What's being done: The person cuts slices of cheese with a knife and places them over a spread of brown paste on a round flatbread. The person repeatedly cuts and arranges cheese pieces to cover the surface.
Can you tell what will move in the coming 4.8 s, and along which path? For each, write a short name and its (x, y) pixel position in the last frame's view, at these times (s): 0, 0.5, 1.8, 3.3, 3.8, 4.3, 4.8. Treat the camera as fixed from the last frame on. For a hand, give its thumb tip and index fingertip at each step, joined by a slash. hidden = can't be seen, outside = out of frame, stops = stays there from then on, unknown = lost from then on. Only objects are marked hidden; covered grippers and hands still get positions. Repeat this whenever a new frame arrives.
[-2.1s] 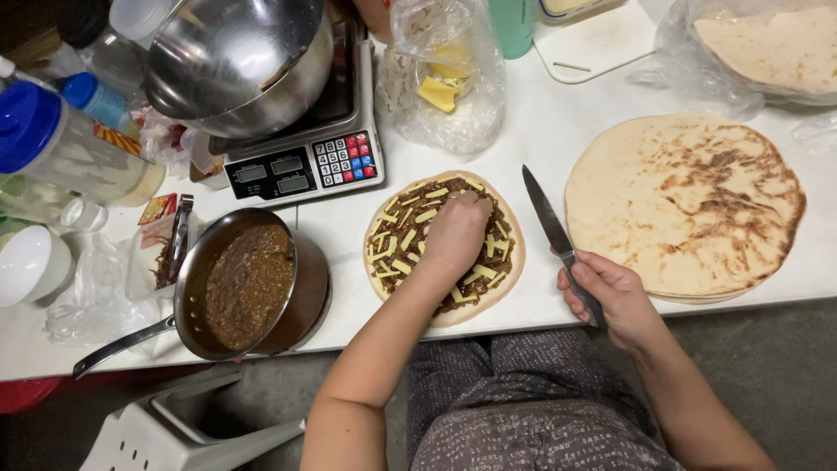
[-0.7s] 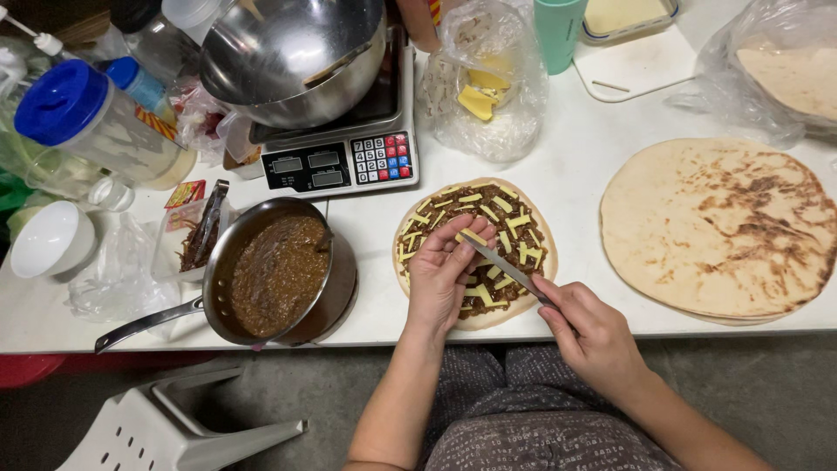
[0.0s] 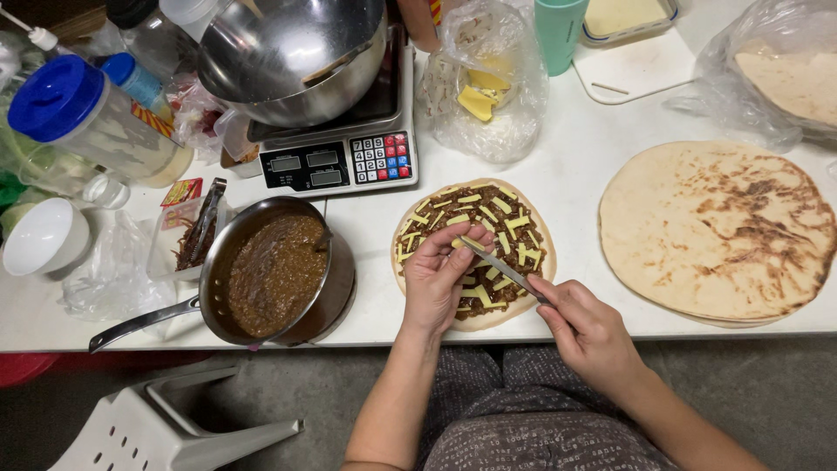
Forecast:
black-handled kitchen knife: (527, 284) (535, 278) (582, 269) (534, 306) (515, 316) (510, 317) (504, 313)
small chunk of yellow cheese: (460, 243) (461, 240) hidden (456, 248) (436, 261) (432, 269) (423, 273)
thin yellow cheese slice: (473, 242) (477, 238) (485, 216) hidden hidden hidden hidden
left hand: (468, 249)/(468, 227) (463, 243)/(466, 220) (475, 220)/(482, 208) (460, 250)/(463, 208) (445, 268)/(445, 226) (441, 277)/(438, 233) (436, 282)/(435, 243)
right hand: (540, 311)/(530, 276) (544, 303)/(538, 271) (596, 283)/(575, 283) (541, 332)/(532, 296) (531, 345)/(519, 305) (529, 349)/(515, 306) (524, 340)/(508, 302)

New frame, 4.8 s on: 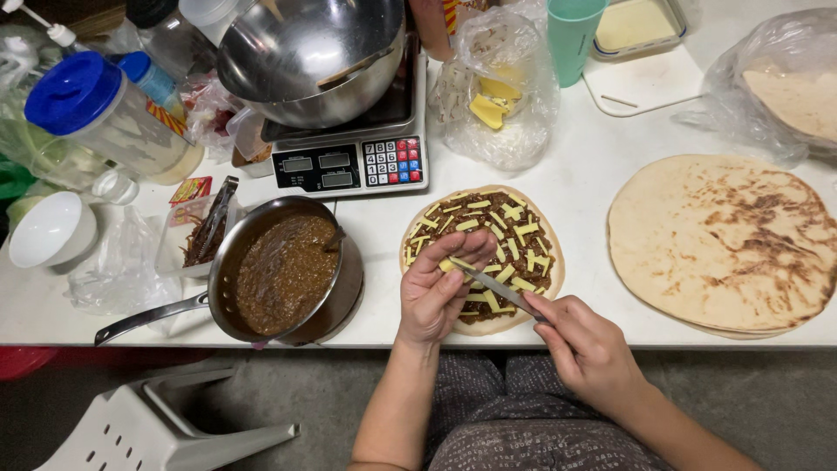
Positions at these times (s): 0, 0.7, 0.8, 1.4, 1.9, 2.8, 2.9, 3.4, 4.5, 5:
black-handled kitchen knife: (522, 302) (534, 314) (544, 317) (608, 278) (612, 273) (553, 284) (549, 293) (533, 300) stops
small chunk of yellow cheese: (447, 264) hidden hidden hidden hidden (477, 217) (476, 222) (471, 247) (467, 254) (464, 258)
thin yellow cheese slice: (462, 263) (488, 230) (492, 225) (506, 207) hidden hidden hidden hidden hidden hidden
left hand: (459, 273)/(459, 237) (467, 260)/(478, 251) (474, 259)/(484, 253) (498, 207)/(506, 203) (500, 191)/(504, 194) (485, 224)/(491, 199) (484, 229)/(485, 200) (472, 254)/(469, 219) (469, 260)/(469, 229) (471, 264)/(471, 232)
right hand: (539, 328)/(526, 293) (557, 334)/(531, 321) (565, 330)/(539, 325) (623, 295)/(598, 286) (626, 289)/(600, 275) (574, 315)/(560, 292) (562, 318)/(552, 289) (542, 325)/(539, 289) stops

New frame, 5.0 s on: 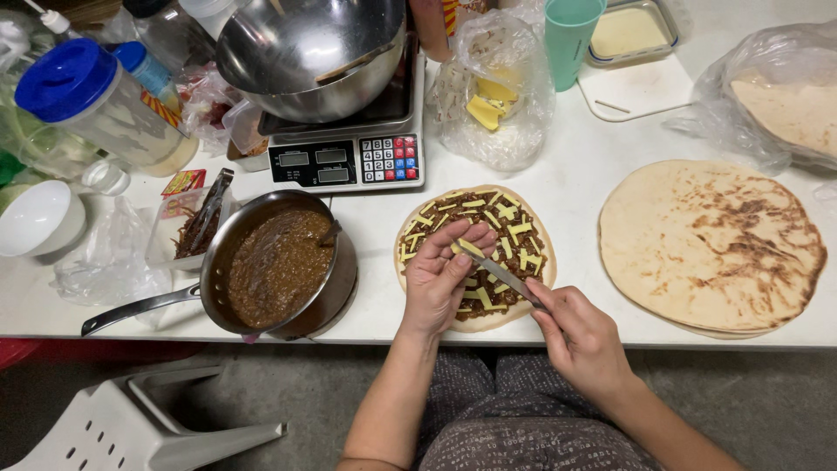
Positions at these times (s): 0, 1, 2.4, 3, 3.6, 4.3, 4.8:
black-handled kitchen knife: (524, 289) (530, 309) (594, 267) (547, 279) (521, 289) (517, 287) (520, 279)
small chunk of yellow cheese: (459, 249) (475, 270) hidden (473, 210) (460, 236) (456, 241) (448, 240)
left hand: (466, 255)/(467, 224) (468, 254)/(475, 248) (480, 188)/(473, 185) (478, 219)/(479, 193) (461, 242)/(453, 214) stops
right hand: (533, 314)/(528, 278) (547, 320)/(525, 316) (607, 283)/(582, 273) (561, 302)/(550, 280) (529, 314)/(527, 279) (527, 313)/(523, 278) (526, 299)/(521, 265)

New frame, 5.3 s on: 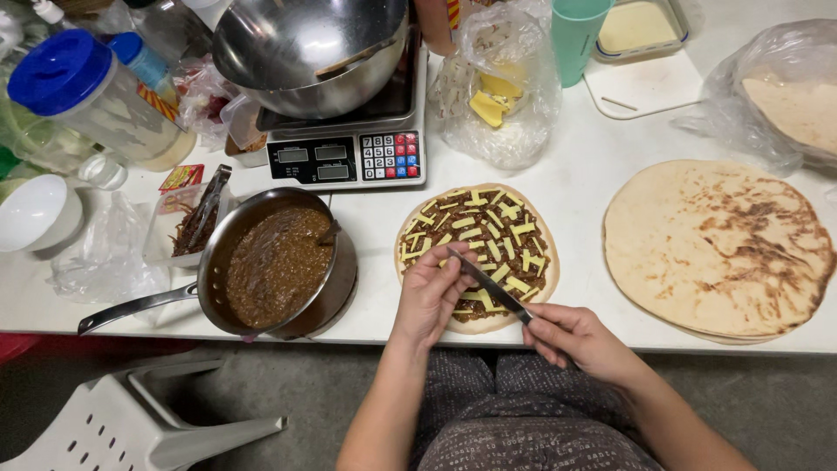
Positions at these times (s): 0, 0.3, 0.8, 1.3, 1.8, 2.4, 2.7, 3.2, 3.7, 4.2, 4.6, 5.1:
black-handled kitchen knife: (519, 311) (524, 316) (574, 277) (583, 272) (579, 274) (527, 287) (510, 284) (501, 290) (500, 288) (506, 285) (510, 281) (514, 320)
small chunk of yellow cheese: hidden hidden hidden hidden hidden (444, 222) (444, 231) (444, 241) (442, 243) (445, 244) (443, 247) hidden
thin yellow cheese slice: (453, 229) (448, 222) (441, 211) hidden hidden hidden hidden hidden hidden hidden hidden hidden
left hand: (457, 260)/(464, 247) (455, 266)/(463, 262) (462, 207)/(460, 201) (470, 196)/(463, 195) (448, 182)/(445, 172) (444, 218)/(444, 199) (446, 237)/(444, 217) (441, 247)/(434, 229) (439, 248)/(432, 229) (444, 248)/(436, 230) (437, 247)/(440, 224) (443, 273)/(450, 269)
right hand: (534, 324)/(513, 315) (540, 326)/(522, 332) (590, 294)/(574, 305) (596, 289)/(580, 297) (595, 290)/(576, 290) (537, 308)/(525, 284) (516, 306)/(513, 275) (509, 316)/(504, 281) (508, 314)/(503, 278) (512, 307)/(507, 272) (513, 305)/(509, 273) (528, 329)/(516, 341)

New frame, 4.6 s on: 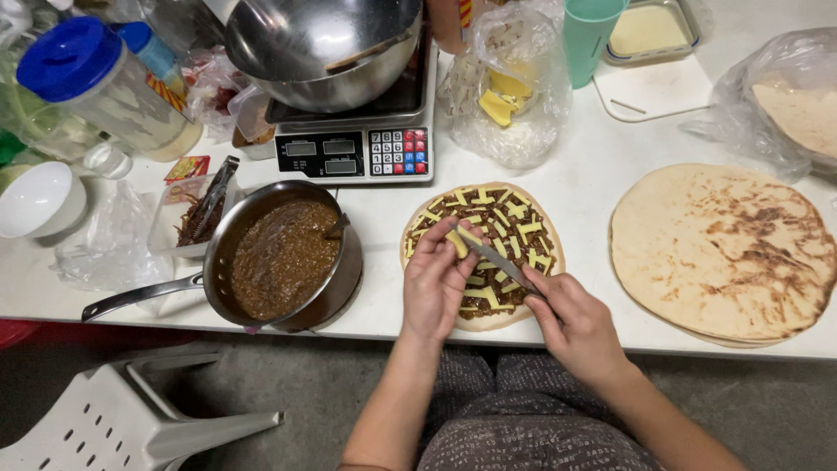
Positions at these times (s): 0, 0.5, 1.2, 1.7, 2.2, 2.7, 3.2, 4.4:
black-handled kitchen knife: (523, 279) (523, 318) (589, 275) (591, 272) (588, 273) (539, 291) (518, 298) (511, 288)
left hand: (451, 243)/(454, 221) (455, 270)/(461, 266) (461, 199)/(457, 193) (462, 202)/(455, 200) (451, 195)/(444, 191) (462, 237)/(463, 214) (454, 255)/(451, 229) (450, 257)/(446, 231)
right hand: (526, 303)/(522, 271) (538, 328)/(525, 339) (603, 290)/(578, 281) (604, 288)/(580, 280) (601, 289)/(578, 280) (552, 315)/(543, 290) (524, 321)/(522, 287) (518, 309)/(513, 276)

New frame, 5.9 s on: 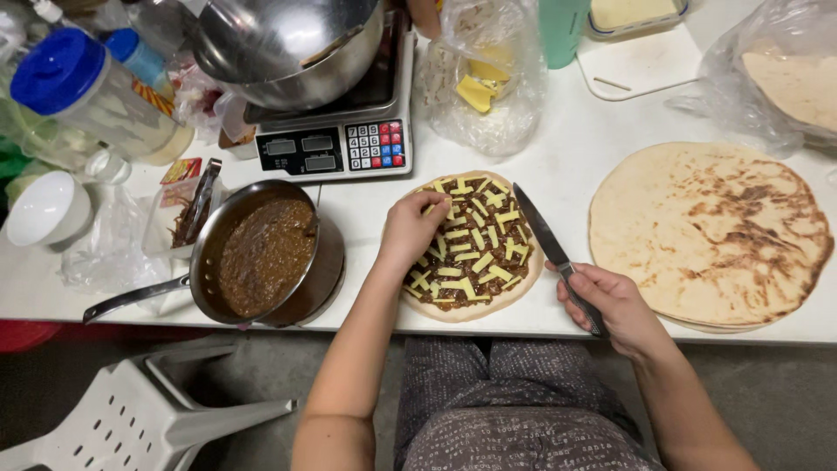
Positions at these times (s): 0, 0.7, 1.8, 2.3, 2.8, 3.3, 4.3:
black-handled kitchen knife: (560, 262) (565, 259) (486, 285) (483, 278) (485, 292) (491, 310) (541, 263)
small chunk of yellow cheese: hidden hidden (428, 230) (425, 232) (421, 258) (423, 265) hidden
left hand: (447, 205)/(447, 202) (447, 198)/(439, 191) (425, 236)/(421, 215) (422, 240)/(416, 219) (415, 248)/(425, 229) (415, 259)/(423, 252) (417, 213)/(424, 201)
right hand: (576, 280)/(555, 274) (576, 277)/(556, 267) (489, 307)/(490, 272) (489, 299)/(487, 264) (494, 310)/(483, 299) (507, 318)/(486, 316) (551, 276)/(530, 270)

